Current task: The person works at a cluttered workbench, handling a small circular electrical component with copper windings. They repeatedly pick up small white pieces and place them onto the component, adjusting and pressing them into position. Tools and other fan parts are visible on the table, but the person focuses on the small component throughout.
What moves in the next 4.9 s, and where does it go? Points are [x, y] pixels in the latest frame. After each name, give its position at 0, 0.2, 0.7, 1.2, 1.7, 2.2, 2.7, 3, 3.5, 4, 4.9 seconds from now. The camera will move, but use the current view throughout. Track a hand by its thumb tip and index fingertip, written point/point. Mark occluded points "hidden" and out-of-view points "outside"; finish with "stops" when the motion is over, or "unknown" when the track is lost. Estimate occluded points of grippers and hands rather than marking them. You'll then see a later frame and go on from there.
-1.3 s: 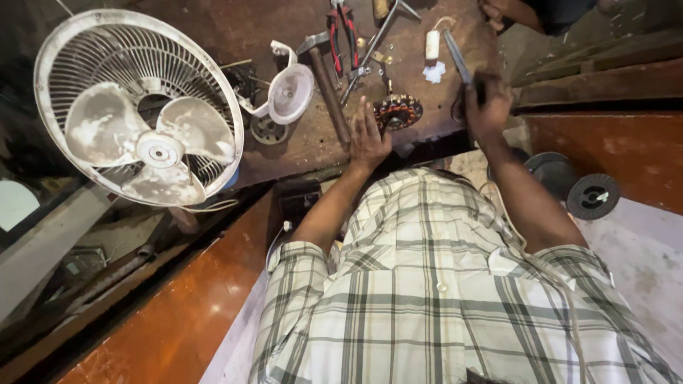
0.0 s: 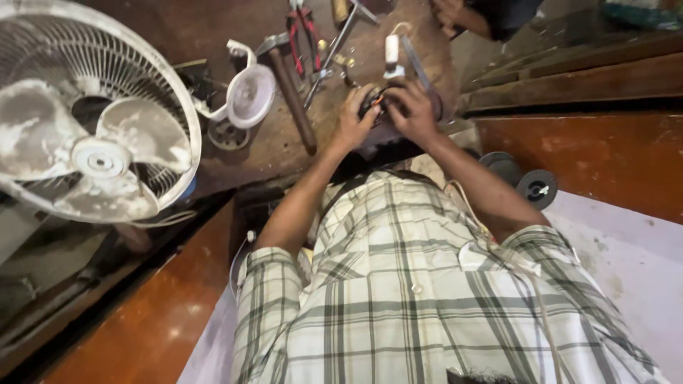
circular stator with copper windings: [379, 105] [376, 103] [374, 103] [368, 102] [366, 103] [373, 100] [372, 102] [375, 97] [375, 97] [374, 103] [362, 94]
large scissors with dark handles: [424, 79] [424, 79] [424, 79] [424, 79] [424, 79] [424, 79] [424, 79] [424, 79] [424, 79] [422, 76] [424, 131]
left hand: [380, 104]/[373, 80] [378, 104]/[374, 81] [376, 102]/[370, 84] [372, 102]/[365, 85] [369, 101]/[365, 83] [368, 102]/[359, 81] [373, 100]/[371, 81] [374, 99]/[371, 80] [371, 96]/[364, 76] [371, 105]/[351, 80] [359, 94]/[351, 77]
right hand: [387, 102]/[386, 89] [384, 109]/[383, 93] [378, 104]/[381, 81] [369, 90]/[367, 77] [368, 88]/[363, 82] [375, 89]/[377, 76] [374, 88]/[371, 79] [375, 87]/[372, 75] [372, 86]/[375, 72] [426, 94]/[442, 72] [425, 153]/[431, 127]

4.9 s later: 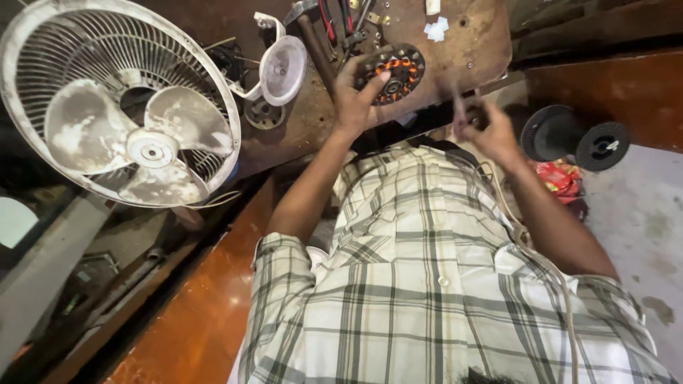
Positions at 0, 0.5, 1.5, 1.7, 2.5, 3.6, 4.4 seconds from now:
circular stator with copper windings: [391, 74] [431, 61] [422, 67] stops
large scissors with dark handles: [459, 107] [401, 107] [393, 79] stops
translucent plastic jar: hidden hidden hidden hidden hidden [395, 188] [405, 134]
yellow jar lid: hidden hidden hidden hidden hidden [393, 161] [539, 9]
left hand: [388, 72]/[379, 53] [431, 56]/[421, 41] [370, 201]/[353, 201] [357, 231]/[351, 241] [290, 150]/[261, 153] [395, 206]/[324, 206] [354, 146]/[382, 117]
right hand: [461, 127]/[467, 98] [410, 132]/[414, 110] [444, 127]/[437, 118] [428, 136]/[421, 127] [482, 188]/[479, 176] [411, 189]/[399, 145] outside

